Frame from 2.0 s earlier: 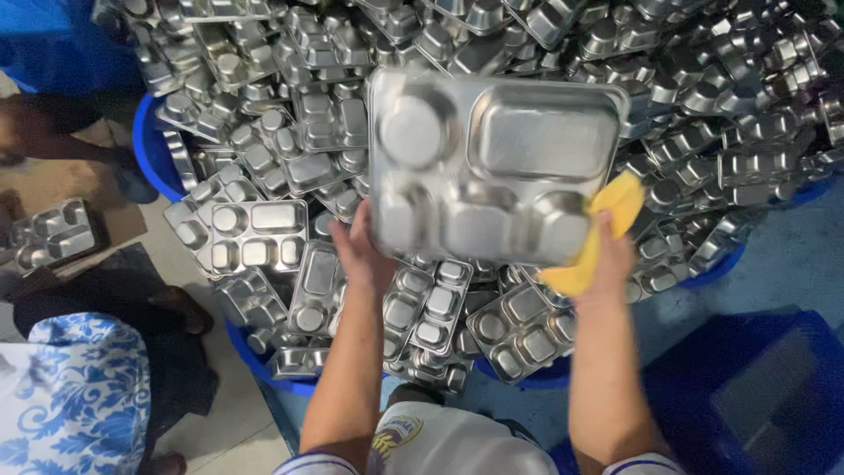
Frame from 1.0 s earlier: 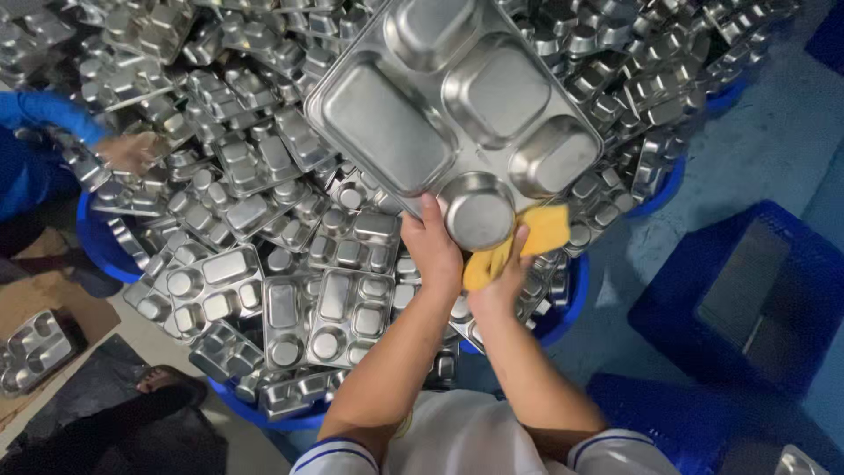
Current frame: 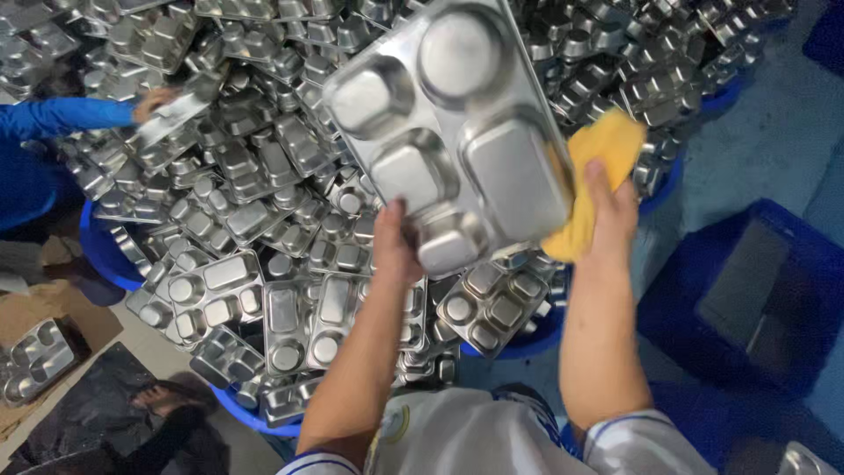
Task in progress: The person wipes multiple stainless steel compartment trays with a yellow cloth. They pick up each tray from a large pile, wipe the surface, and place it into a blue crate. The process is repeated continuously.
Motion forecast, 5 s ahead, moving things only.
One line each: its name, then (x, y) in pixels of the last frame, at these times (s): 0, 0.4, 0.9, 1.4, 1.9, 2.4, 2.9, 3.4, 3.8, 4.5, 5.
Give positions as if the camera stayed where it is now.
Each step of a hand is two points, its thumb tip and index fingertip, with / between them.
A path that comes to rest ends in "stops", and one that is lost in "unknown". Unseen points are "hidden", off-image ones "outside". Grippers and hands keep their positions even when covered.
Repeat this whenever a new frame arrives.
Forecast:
yellow cloth: (593, 182) (536, 200) (502, 257) (671, 362) outside outside outside outside (639, 435) (361, 287) (332, 286)
steel compartment tray: (448, 139) (428, 125) (487, 136) (646, 286) outside outside outside outside outside hidden hidden
steel compartment tray: (343, 323) (343, 323) (343, 323) (343, 323) (343, 323) (343, 323) (343, 323) (343, 323) (343, 323) (343, 323) (254, 280)
left hand: (394, 199)/(407, 190) (306, 229)/(365, 168) (365, 204)/(405, 173) (577, 356)/(581, 351) outside outside/(745, 465) outside/(742, 469) outside/(727, 455) (617, 406)/(627, 383) (380, 325)/(375, 306) (223, 320)/(246, 315)
right hand: (601, 159)/(601, 145) (543, 185)/(547, 171) (502, 240)/(502, 225) (683, 336)/(694, 314) outside outside outside outside (671, 414)/(642, 398) (402, 277)/(384, 280) (353, 265)/(341, 265)

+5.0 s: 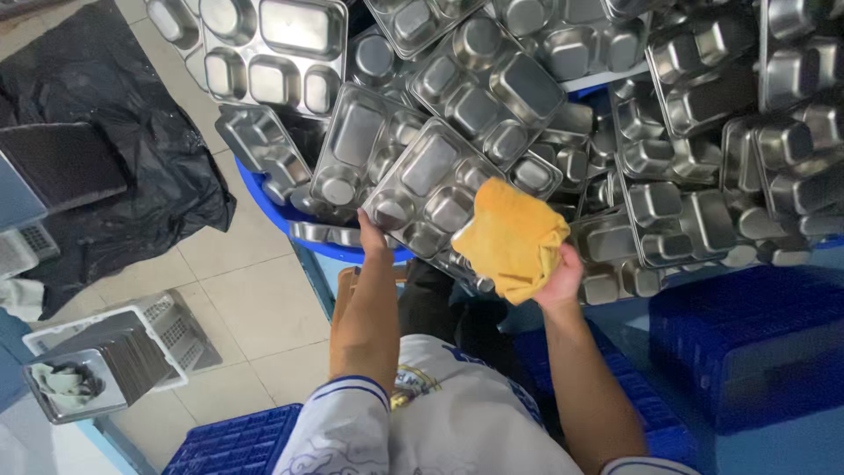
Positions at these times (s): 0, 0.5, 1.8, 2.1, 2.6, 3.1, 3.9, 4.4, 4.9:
yellow cloth: (512, 240) (520, 210) (601, 184) (630, 226) (639, 279) (710, 276) (687, 327) outside outside
steel compartment tray: (433, 193) (443, 195) (552, 109) (703, 31) (707, 68) outside outside outside hidden
left hand: (353, 197)/(374, 193) (359, 226)/(380, 217) (327, 211)/(377, 153) (339, 220)/(440, 153) (517, 215)/(520, 159) (530, 248)/(514, 187) (593, 270)/(569, 143) (608, 462)/(693, 149) outside/(714, 81)
right hand: (560, 239)/(536, 218) (551, 213)/(522, 192) (636, 164)/(612, 130) (686, 201)/(670, 174) (718, 242)/(693, 197) (769, 269)/(760, 212) (811, 294)/(775, 236) outside (659, 377)/(752, 290)

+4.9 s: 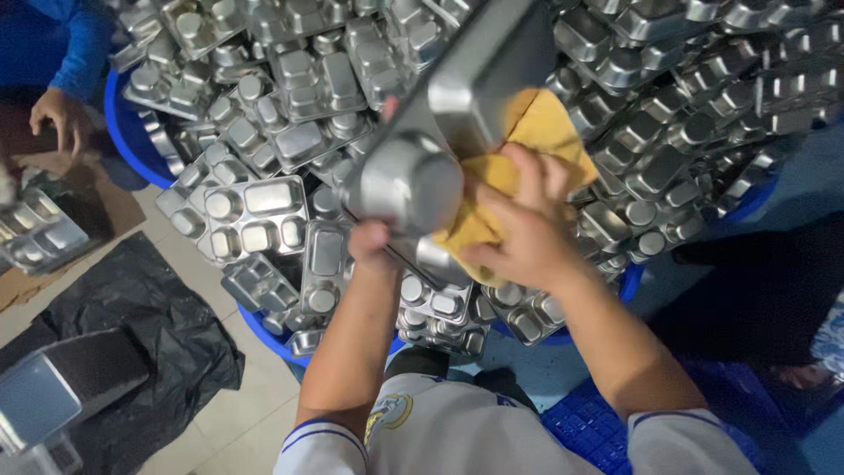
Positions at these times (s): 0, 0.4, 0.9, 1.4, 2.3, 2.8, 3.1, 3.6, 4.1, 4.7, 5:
yellow cloth: (517, 178) (504, 195) (475, 212) (528, 210) (458, 221) (554, 202) (536, 152) (546, 146) (720, 295) outside outside
steel compartment tray: (455, 132) (446, 150) (453, 133) (457, 158) (519, 180) (473, 188) (484, 211) (469, 225) (554, 198) outside outside
left hand: (376, 219)/(381, 105) (343, 222)/(358, 114) (406, 251)/(387, 133) (376, 230)/(399, 133) (469, 207)/(493, 186) (426, 275)/(439, 170) (455, 313)/(478, 198) (398, 255)/(429, 180) (451, 219)/(491, 180) outside outside
right hand: (461, 248)/(474, 186) (481, 263)/(472, 242) (439, 265)/(464, 222) (506, 271)/(508, 233) (441, 287)/(449, 229) (535, 226)/(572, 169) (526, 164)/(540, 121) (566, 112)/(556, 108) (745, 282)/(726, 270) outside outside

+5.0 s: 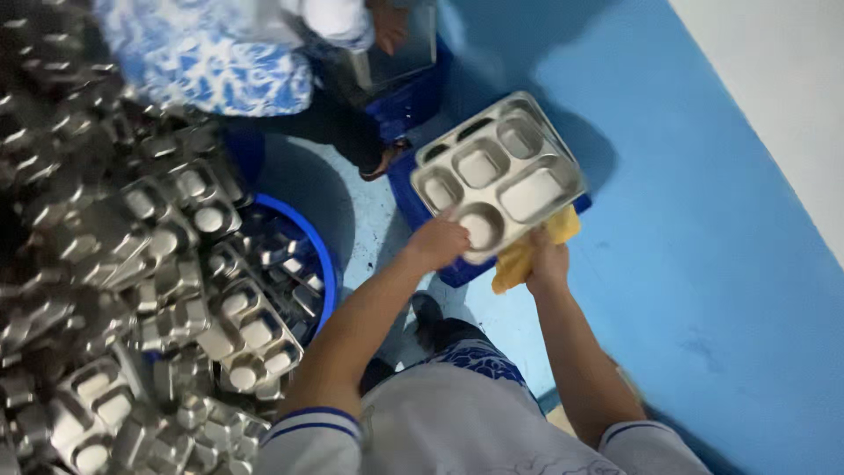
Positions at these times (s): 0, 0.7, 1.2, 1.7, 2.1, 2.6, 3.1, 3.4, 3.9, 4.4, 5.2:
yellow cloth: (534, 248) (422, 263) (214, 422) outside (195, 418) (268, 409) outside outside outside outside outside
steel compartment tray: (498, 182) (515, 178) (515, 178) hidden hidden hidden hidden hidden hidden hidden hidden
left hand: (458, 248)/(462, 249) (403, 271)/(411, 260) (172, 470)/(171, 452) outside outside outside/(121, 468) outside outside outside outside outside
right hand: (538, 230)/(537, 223) (439, 244)/(418, 246) (226, 373)/(215, 366) (183, 441)/(182, 445) (197, 400)/(193, 399) (263, 396)/(266, 387) outside/(60, 474) outside outside outside outside

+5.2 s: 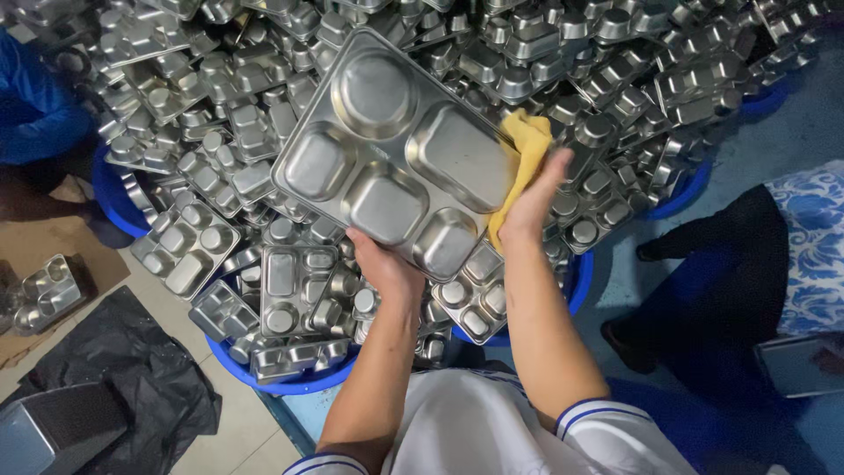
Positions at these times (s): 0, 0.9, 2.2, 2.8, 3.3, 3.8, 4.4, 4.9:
yellow cloth: (521, 169) (546, 180) (526, 225) (561, 169) (572, 124) (438, 208) (438, 255) (474, 225)
steel compartment tray: (396, 156) (417, 162) (458, 108) (471, 167) (480, 245) (440, 180) (413, 155) (416, 170)
left hand: (346, 227)/(368, 202) (297, 214)/(333, 192) (309, 248)/(379, 180) (273, 237)/(341, 180) (403, 232)/(441, 223) (415, 251)/(425, 189) (374, 237)/(388, 185) (338, 228)/(376, 178)
right hand: (554, 153)/(527, 136) (573, 148)/(559, 146) (562, 172)/(538, 165) (570, 171)/(559, 160) (591, 121)/(572, 119) (425, 252)/(463, 183) (413, 286)/(440, 233) (466, 291)/(443, 247)

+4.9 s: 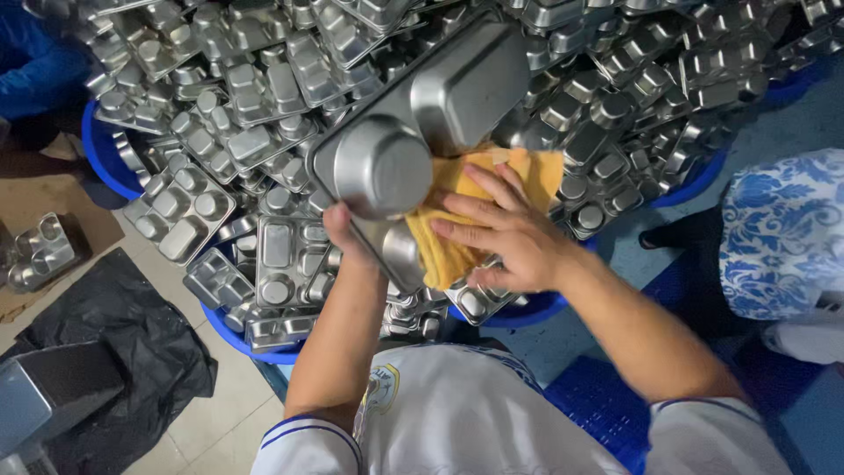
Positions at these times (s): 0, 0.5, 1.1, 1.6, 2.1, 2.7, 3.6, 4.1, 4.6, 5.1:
yellow cloth: (481, 208) (468, 211) (516, 164) (514, 202) (475, 189) (448, 139) (598, 248) (589, 255) (571, 168) (548, 252)
steel compartment tray: (422, 148) (424, 164) (404, 169) (402, 189) (390, 181) (397, 222) (452, 244) (452, 231) (394, 171) (429, 230)
left hand: (338, 208)/(380, 155) (365, 255)/(390, 181) (313, 244)/(344, 182) (299, 242)/(328, 184) (307, 233)/(336, 179) (336, 258)/(362, 205) (347, 240)/(362, 197) (323, 220)/(348, 202) (272, 226)/(293, 193) (320, 223)/(340, 203)
right hand: (470, 277)/(448, 231) (455, 227)/(493, 170) (509, 190)/(540, 113) (511, 177)/(511, 141) (472, 216)/(470, 185) (430, 187)/(418, 140) (586, 215)/(567, 207) (624, 263)/(595, 248) (601, 147)/(622, 127) (550, 228)/(557, 205)

